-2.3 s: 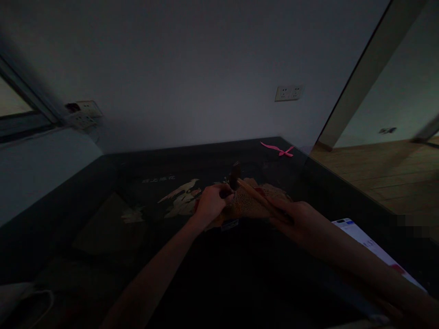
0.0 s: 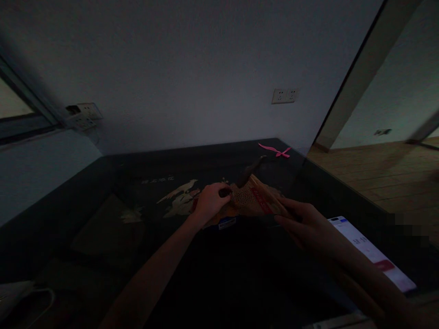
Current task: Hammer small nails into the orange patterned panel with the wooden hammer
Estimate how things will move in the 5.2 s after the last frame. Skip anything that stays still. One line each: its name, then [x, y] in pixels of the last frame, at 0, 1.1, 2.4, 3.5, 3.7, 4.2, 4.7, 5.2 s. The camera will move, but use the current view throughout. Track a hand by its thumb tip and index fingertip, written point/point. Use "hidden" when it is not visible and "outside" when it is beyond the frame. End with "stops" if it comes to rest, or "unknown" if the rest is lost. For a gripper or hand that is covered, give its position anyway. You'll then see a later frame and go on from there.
wooden-handled hammer: [280, 207] [283, 212] [289, 247] [260, 211] [259, 212] [256, 212] [257, 211] [260, 210]
orange patterned panel: [246, 200] [246, 200] [265, 192] [278, 175] [279, 175] [281, 170] stops
small blue box: [227, 222] [227, 222] [227, 222] [257, 194] [258, 193] [262, 188] stops
left hand: [230, 196]/[232, 192] [231, 196]/[231, 191] [236, 208]/[231, 184] [253, 191]/[246, 171] [254, 189]/[247, 169] [260, 185]/[252, 164] stops
right hand: [274, 218]/[264, 200] [279, 226]/[270, 208] [305, 250]/[293, 241] [266, 214]/[262, 210] [264, 215]/[260, 211] [260, 214]/[256, 212] [261, 213]/[258, 209] [266, 212]/[262, 208]

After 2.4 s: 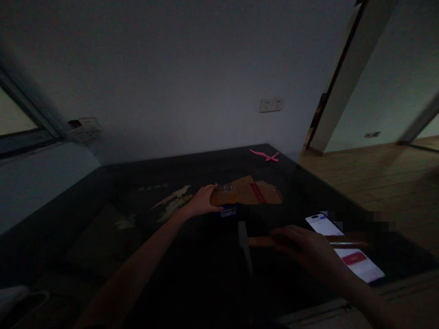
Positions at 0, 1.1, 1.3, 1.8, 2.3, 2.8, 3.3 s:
wooden-handled hammer: [266, 242] [246, 211] [245, 213] [242, 213] [244, 212] [247, 211] [251, 211]
orange patterned panel: [246, 193] [259, 178] [260, 177] [263, 173] stops
small blue box: [228, 211] [243, 197] [244, 195] [249, 191] stops
left hand: [222, 209]/[219, 187] [240, 193]/[233, 175] [241, 191]/[235, 173] [246, 187]/[240, 168] [249, 187]/[240, 165] [249, 187]/[240, 166] [225, 199]/[225, 186]
right hand: [280, 243]/[271, 236] [252, 214]/[248, 211] [250, 215]/[247, 212] [246, 215]/[243, 213] [248, 214]/[245, 211] [252, 213]/[249, 209] [260, 212]/[258, 207]

